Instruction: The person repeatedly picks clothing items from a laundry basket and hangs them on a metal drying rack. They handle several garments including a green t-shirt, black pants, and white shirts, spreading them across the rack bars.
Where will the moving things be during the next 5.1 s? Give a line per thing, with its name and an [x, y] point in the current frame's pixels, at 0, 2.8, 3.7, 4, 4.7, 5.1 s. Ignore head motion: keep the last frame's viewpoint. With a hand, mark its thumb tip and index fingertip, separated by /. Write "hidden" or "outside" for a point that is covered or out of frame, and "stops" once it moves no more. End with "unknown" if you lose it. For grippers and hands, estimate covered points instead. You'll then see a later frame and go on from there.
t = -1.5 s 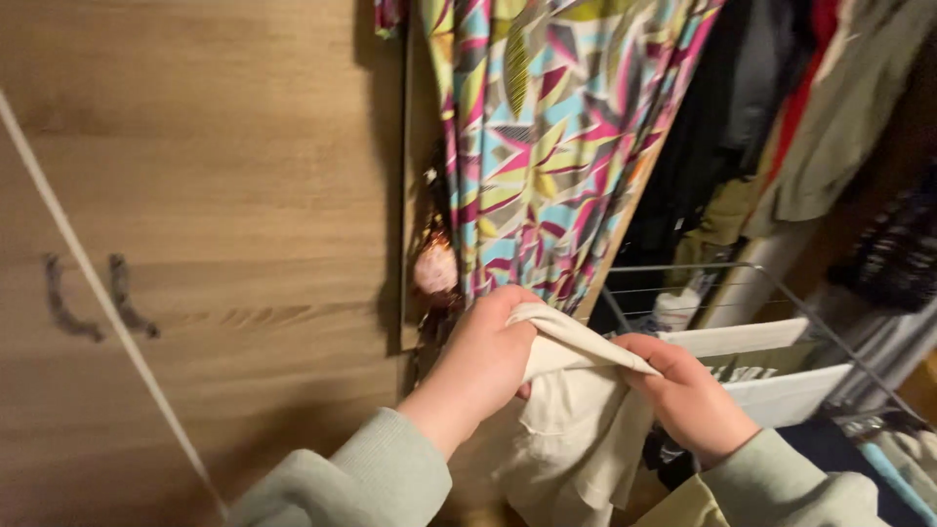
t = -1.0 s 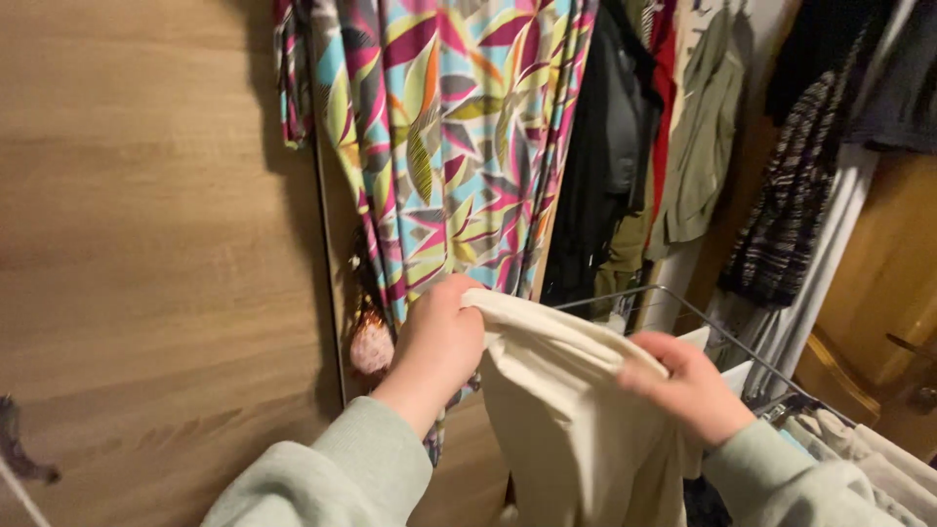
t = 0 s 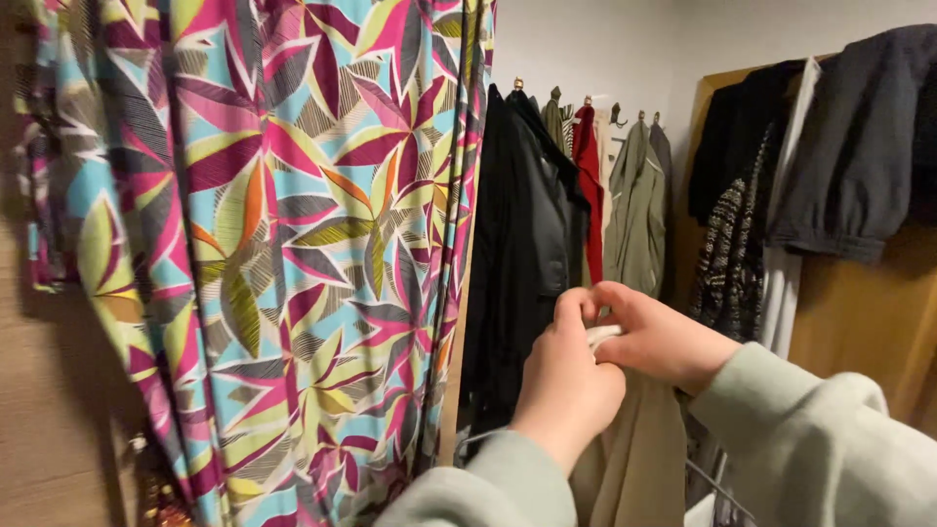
cream t-shirt: [632, 439] [582, 474] [570, 461] [574, 463] [573, 426] [558, 439]
left hand: [599, 368]/[596, 312] [544, 521]/[544, 526] [532, 508]/[529, 509] [531, 485]/[535, 485] [526, 474]/[516, 469] [490, 458]/[497, 477]
right hand: [596, 358]/[583, 326] [646, 493]/[655, 492] [642, 457]/[637, 462] [645, 473]/[638, 471] [666, 413]/[661, 407] [627, 420]/[624, 429]

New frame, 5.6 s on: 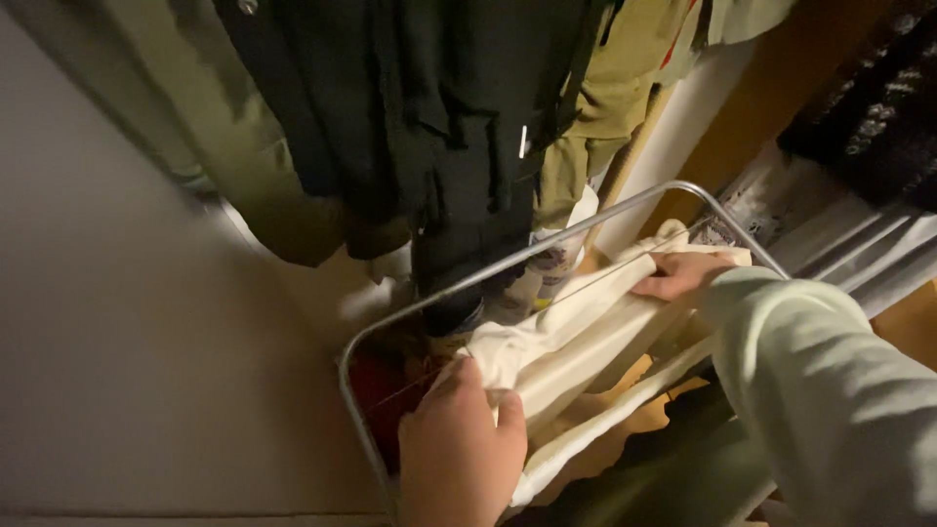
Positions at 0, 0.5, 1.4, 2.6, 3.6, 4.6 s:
cream t-shirt: [578, 344] [600, 375] [581, 398] outside hidden hidden
left hand: [503, 397]/[476, 383] [482, 440]/[493, 430] [436, 452]/[443, 462] outside unknown
right hand: [636, 285]/[634, 266] [676, 260]/[682, 261] [709, 297]/[718, 254] outside unknown

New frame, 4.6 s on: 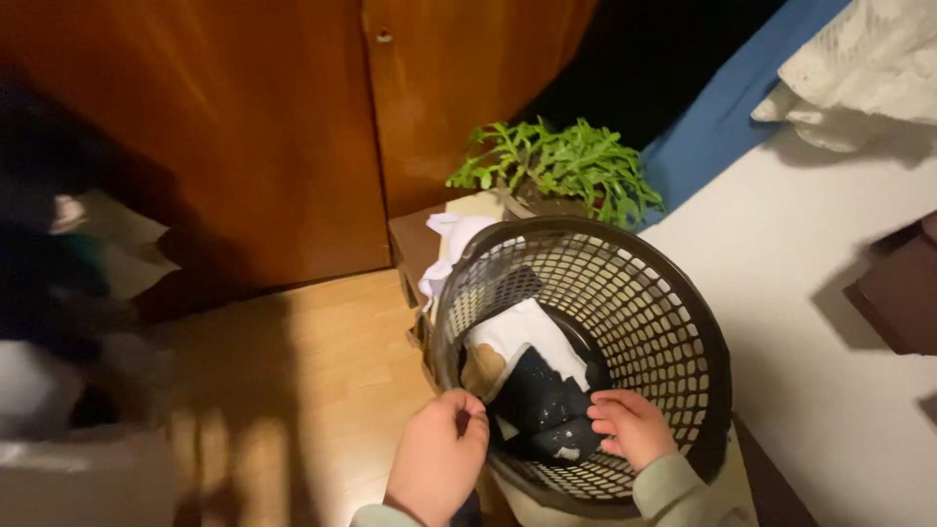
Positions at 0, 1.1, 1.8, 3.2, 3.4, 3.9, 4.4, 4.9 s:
white shirt: [524, 334] [522, 332] [543, 309] outside outside hidden hidden hidden
left hand: [477, 418]/[484, 419] [498, 360]/[489, 346] [531, 302]/[526, 317] outside unknown
right hand: [599, 399]/[590, 395] [555, 356]/[568, 349] [566, 329]/[559, 333] [206, 523]/[162, 514] outside unknown

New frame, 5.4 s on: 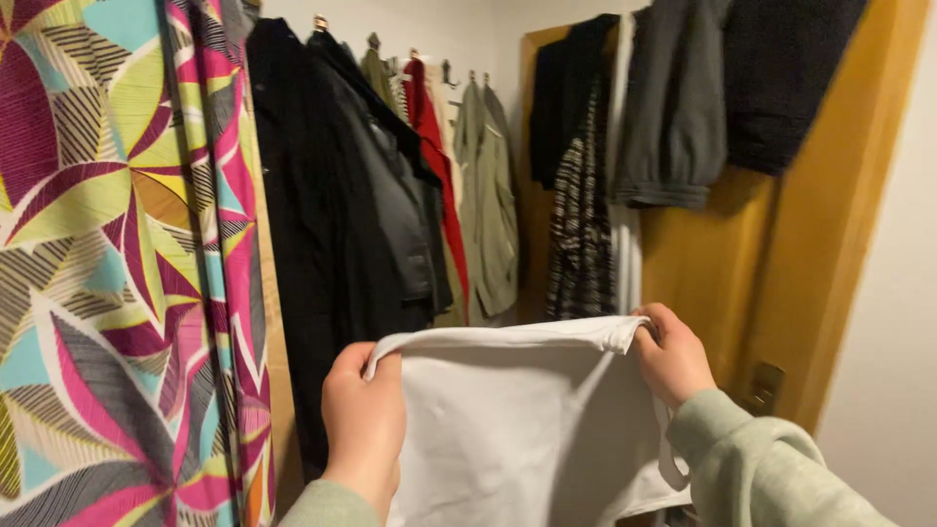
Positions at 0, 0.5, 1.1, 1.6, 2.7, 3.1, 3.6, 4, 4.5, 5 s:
white shirt: [520, 425] [465, 398] [442, 492] [450, 516] [466, 507] [485, 450] [500, 421] [467, 430] [450, 452] [443, 473]
left hand: [392, 353]/[401, 358] [399, 324]/[405, 327] [417, 421]/[419, 436] [422, 444]/[423, 444] [453, 433]/[452, 431] [485, 411]/[481, 402] [432, 500]/[444, 501] [378, 448]/[381, 435] [365, 498]/[366, 489] [396, 511]/[395, 514]
right hand: [639, 333]/[632, 325] [517, 376]/[515, 370] [479, 496]/[484, 486] [469, 494]/[475, 490] [456, 487]/[445, 468] [490, 433]/[472, 410] [551, 359]/[541, 347] [563, 364]/[554, 365] [541, 379]/[537, 378] [503, 432]/[505, 421]

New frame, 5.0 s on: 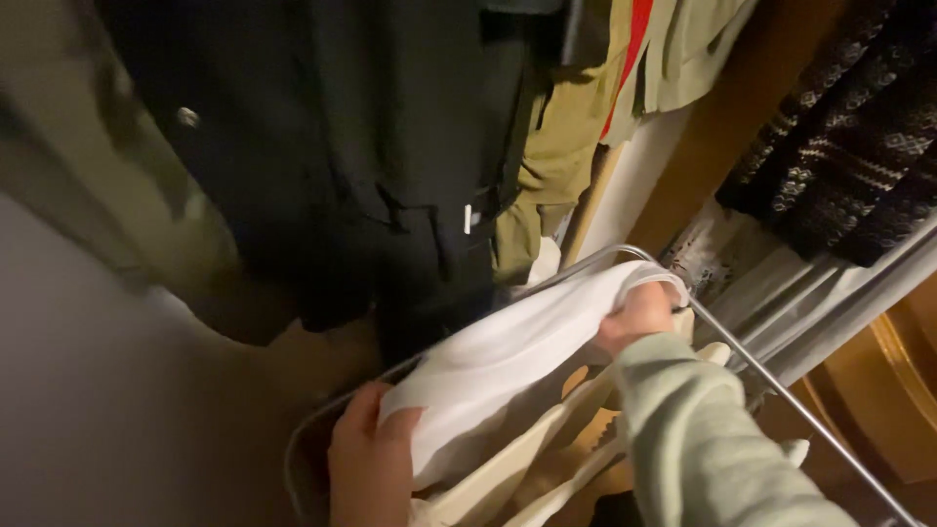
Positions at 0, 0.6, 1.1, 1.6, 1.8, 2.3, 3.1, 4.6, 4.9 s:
white shirt: [505, 359] [502, 369] [526, 394] [534, 388] [533, 387] [541, 382] [541, 382] hidden hidden
left hand: [410, 415]/[410, 414] [443, 398]/[414, 394] [450, 429]/[436, 448] [432, 412]/[435, 444] [434, 425]/[434, 457] [438, 434]/[428, 421] outside unknown
right hand: [618, 315]/[627, 300] [611, 264]/[607, 262] [610, 307]/[600, 294] [615, 302]/[622, 281] [616, 305]/[623, 281] [669, 390]/[658, 380] outside unknown

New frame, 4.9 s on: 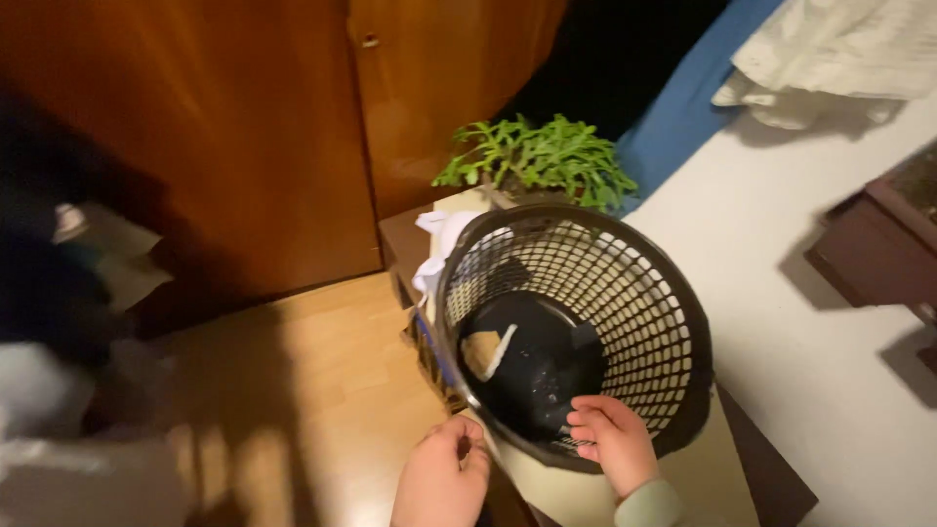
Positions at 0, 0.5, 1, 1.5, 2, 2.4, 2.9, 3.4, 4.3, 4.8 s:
black garment: [539, 366] [539, 366] [539, 366] [538, 370] [543, 310] [579, 279] [534, 242] [209, 448] hidden hidden
left hand: [475, 450]/[482, 445] [536, 358]/[535, 361] [518, 350]/[509, 344] [513, 361]/[507, 355] [540, 340]/[528, 325] [557, 337]/[547, 286] [490, 244]/[507, 239] [107, 349]/[155, 311] unknown
right hand: [583, 408]/[571, 403] [586, 363]/[580, 364] [560, 340]/[567, 329] [539, 348]/[552, 330] [554, 296]/[558, 293] [602, 242]/[596, 236] [556, 172]/[527, 187] [193, 370]/[145, 249] unknown

